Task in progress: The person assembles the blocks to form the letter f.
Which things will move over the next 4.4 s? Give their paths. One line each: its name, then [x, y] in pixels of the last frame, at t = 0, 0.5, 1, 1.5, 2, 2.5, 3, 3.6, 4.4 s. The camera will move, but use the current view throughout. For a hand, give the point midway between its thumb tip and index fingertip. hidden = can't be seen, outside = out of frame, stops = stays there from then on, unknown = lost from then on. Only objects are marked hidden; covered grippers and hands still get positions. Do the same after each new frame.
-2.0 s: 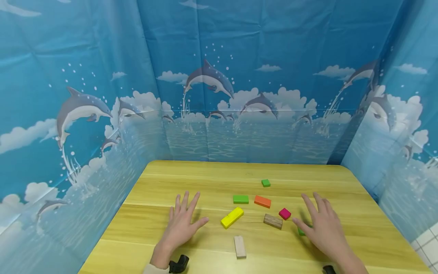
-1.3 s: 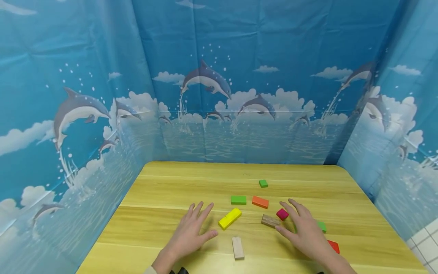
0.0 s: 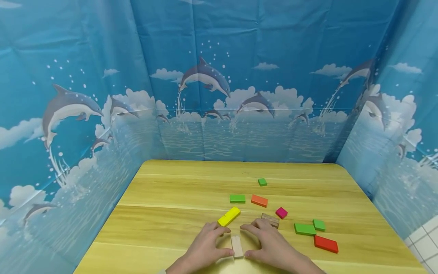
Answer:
left hand: [239, 242] [241, 249] [242, 249] [233, 230] [230, 218] [235, 218] [236, 219] [239, 217] [241, 217]
right hand: [249, 240] [244, 250] stops

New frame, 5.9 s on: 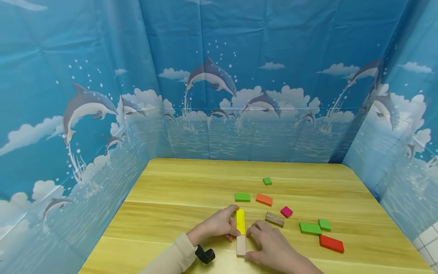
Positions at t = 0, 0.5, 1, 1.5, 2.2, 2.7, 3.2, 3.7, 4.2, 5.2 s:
brown wood-grain block: [275, 219] [275, 219] [275, 219] [272, 218] [273, 221] [272, 223] [267, 217] [261, 210] [251, 206] [241, 201]
left hand: [247, 219] [248, 220] [247, 220] [248, 219] [248, 222] [248, 223] [248, 225] [251, 234] [251, 239] [252, 235]
right hand: [251, 246] [262, 224] [273, 215] [276, 217] [277, 220] [275, 217] [272, 210] [267, 204] [256, 201] [247, 197]

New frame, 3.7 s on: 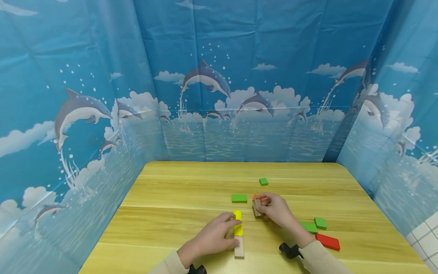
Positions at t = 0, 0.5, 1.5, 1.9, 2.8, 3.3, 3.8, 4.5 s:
brown wood-grain block: [257, 208] [247, 205] [237, 200] stops
green rectangular block: [240, 199] [240, 199] [240, 199] [240, 199] [240, 199] [240, 199] [224, 192] [225, 193]
left hand: [248, 232] [248, 237] [249, 233] [248, 232] [249, 233] [240, 213] [234, 196] [237, 195]
right hand: [263, 203] [252, 200] [243, 196] [242, 196] [242, 199] stops

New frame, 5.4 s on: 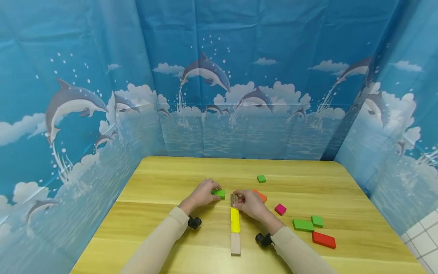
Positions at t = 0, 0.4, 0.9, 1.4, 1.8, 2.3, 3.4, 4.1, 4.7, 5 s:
left hand: [228, 194] [228, 198] [232, 199] [234, 200] [234, 199] [234, 197] [244, 212] unknown
right hand: [240, 199] [240, 199] [240, 200] [240, 200] [240, 199] [243, 192] [263, 195] [263, 199] [265, 197] [264, 195]

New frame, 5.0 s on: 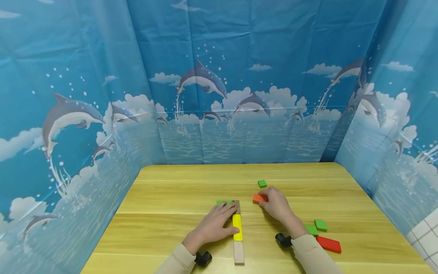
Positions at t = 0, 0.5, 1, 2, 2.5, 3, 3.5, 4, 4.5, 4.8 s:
orange rectangular block: [259, 199] [255, 199] [249, 202] stops
right hand: [265, 199] [261, 197] [255, 201] [251, 205] [252, 201] [262, 197] [274, 197] [287, 202] [300, 210] [304, 218]

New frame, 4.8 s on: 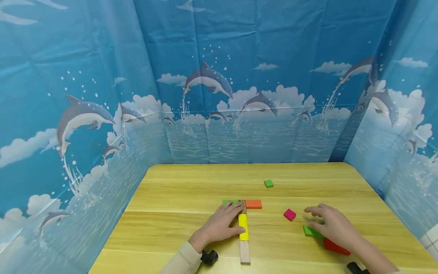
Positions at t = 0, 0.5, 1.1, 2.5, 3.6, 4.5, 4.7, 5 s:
wide green rectangular block: [313, 231] [314, 229] [314, 230] [298, 210] [271, 193] [255, 186] [251, 186] [246, 186]
right hand: [312, 218] [313, 229] [314, 231] [298, 209] [275, 190] [260, 182] [256, 181] [251, 182]

